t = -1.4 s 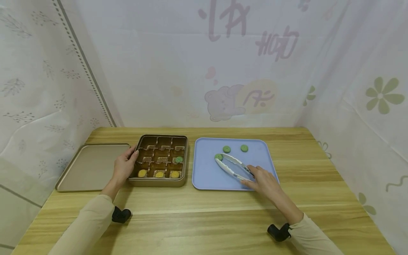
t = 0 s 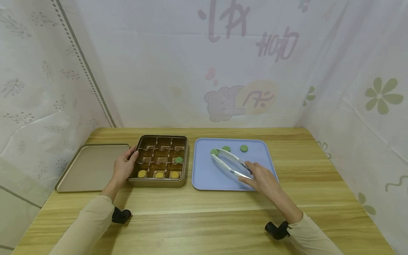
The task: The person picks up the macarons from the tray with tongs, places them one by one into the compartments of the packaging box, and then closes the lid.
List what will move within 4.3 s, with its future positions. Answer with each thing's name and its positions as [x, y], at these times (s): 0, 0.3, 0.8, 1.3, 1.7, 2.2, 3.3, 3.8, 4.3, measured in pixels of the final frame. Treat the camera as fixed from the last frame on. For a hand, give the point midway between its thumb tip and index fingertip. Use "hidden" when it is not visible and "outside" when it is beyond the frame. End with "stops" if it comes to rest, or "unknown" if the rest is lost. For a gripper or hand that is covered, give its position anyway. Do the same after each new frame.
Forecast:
white-tipped metal tongs: [238, 168] [232, 164] [209, 161] [193, 161] [188, 163] [185, 163] [186, 164] [209, 163] [239, 165]
green macaron: [215, 152] [207, 149] [184, 146] [166, 150] [162, 153] [160, 153] hidden [160, 161] [160, 161]
right hand: [237, 172] [229, 168] [208, 165] [192, 167] [186, 169] [183, 168] [185, 169] [207, 170] [236, 169]

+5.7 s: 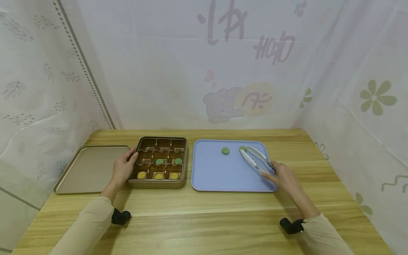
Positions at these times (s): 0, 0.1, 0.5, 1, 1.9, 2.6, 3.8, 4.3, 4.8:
white-tipped metal tongs: [263, 165] [263, 165] [263, 165] [262, 164] [253, 162] [216, 157] [202, 154] [213, 156] [241, 162]
green macaron: [243, 149] [243, 149] [244, 149] [244, 149] [230, 144] [193, 143] hidden [179, 150] [179, 150]
right hand: [263, 170] [262, 170] [261, 168] [261, 168] [249, 166] [212, 163] [198, 159] [209, 161] [237, 166]

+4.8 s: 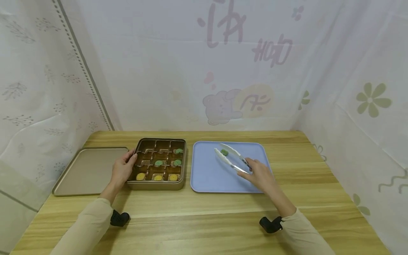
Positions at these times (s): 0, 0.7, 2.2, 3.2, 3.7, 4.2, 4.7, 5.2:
white-tipped metal tongs: [240, 164] [244, 167] [243, 164] [202, 156] [189, 155] [187, 156] [187, 157] [205, 158]
green macaron: [224, 152] [225, 152] [223, 150] [178, 144] [164, 144] [164, 145] [164, 148] [164, 150]
right hand: [236, 168] [244, 170] [241, 168] [200, 161] [186, 160] [183, 159] [182, 161] [202, 163]

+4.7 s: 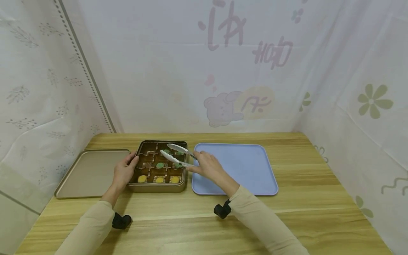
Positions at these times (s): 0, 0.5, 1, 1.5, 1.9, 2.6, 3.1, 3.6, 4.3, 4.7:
white-tipped metal tongs: [188, 159] [206, 160] [264, 163] [300, 174] [302, 175] [303, 177] [304, 180] stops
right hand: [184, 163] [204, 165] [259, 169] [294, 181] [297, 182] [300, 181] [301, 185] [283, 168] [162, 206] [121, 209]

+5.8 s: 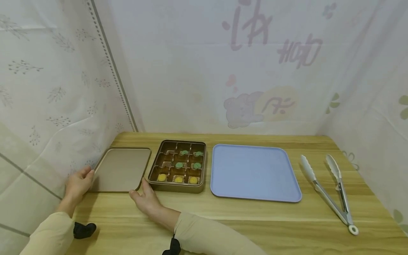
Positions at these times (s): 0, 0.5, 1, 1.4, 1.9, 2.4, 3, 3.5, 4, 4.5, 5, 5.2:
square gold tin lid: [120, 169] [120, 169] [117, 175] [113, 182] [104, 189] [127, 176] [159, 154] [167, 154] [173, 157] [175, 157] stops
left hand: [84, 169] [84, 169] [79, 174] [70, 179] [57, 184] unknown
right hand: [130, 185] [129, 185] [131, 189] [134, 190] [129, 194] [153, 183] [188, 164] [197, 156] [199, 156] [196, 158] stops

